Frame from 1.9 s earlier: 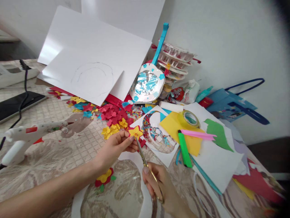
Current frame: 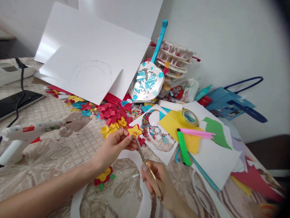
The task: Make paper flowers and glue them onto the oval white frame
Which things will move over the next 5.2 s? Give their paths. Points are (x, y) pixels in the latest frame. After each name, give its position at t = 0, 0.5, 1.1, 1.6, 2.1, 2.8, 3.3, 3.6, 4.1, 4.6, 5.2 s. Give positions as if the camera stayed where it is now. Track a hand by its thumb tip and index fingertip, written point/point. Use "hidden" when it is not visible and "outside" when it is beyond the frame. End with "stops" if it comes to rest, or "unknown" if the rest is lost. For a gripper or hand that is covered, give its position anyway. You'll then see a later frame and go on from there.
yellow and red paper flower: (134, 131) (134, 131) (135, 132) (144, 150) (143, 154) (143, 154) (143, 155) (143, 155) (143, 158) (141, 155) (137, 143)
gold-handled scissors: (145, 162) (145, 163) (152, 156) (159, 148) (157, 149) (156, 150) (156, 151) (157, 151) (157, 151) (158, 150) (153, 159)
left hand: (136, 136)/(130, 139) (136, 136)/(130, 140) (136, 136)/(132, 139) (147, 155)/(144, 159) (146, 153)/(141, 159) (146, 155)/(140, 159) (146, 157)/(141, 159) (145, 156)/(141, 160) (145, 156)/(139, 161) (144, 154)/(136, 158) (137, 142)/(132, 145)
right hand: (142, 163)/(145, 179) (141, 164)/(144, 180) (151, 158)/(148, 174) (149, 152)/(150, 158) (149, 155)/(150, 160) (147, 155)/(148, 159) (147, 158)/(150, 162) (148, 157)/(150, 160) (149, 156)/(150, 160) (151, 151)/(149, 156) (151, 160)/(148, 174)

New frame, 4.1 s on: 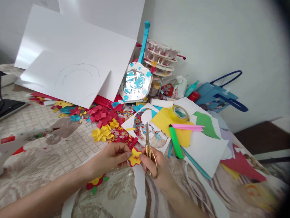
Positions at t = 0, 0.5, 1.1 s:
yellow and red paper flower: (135, 157) (132, 154) (128, 143)
gold-handled scissors: (148, 148) (149, 147) (144, 156)
left hand: (135, 154)/(130, 160) (134, 152)/(128, 158) (128, 141)/(123, 145)
right hand: (140, 154)/(142, 158) (142, 148)/(141, 154) (141, 157)/(140, 172)

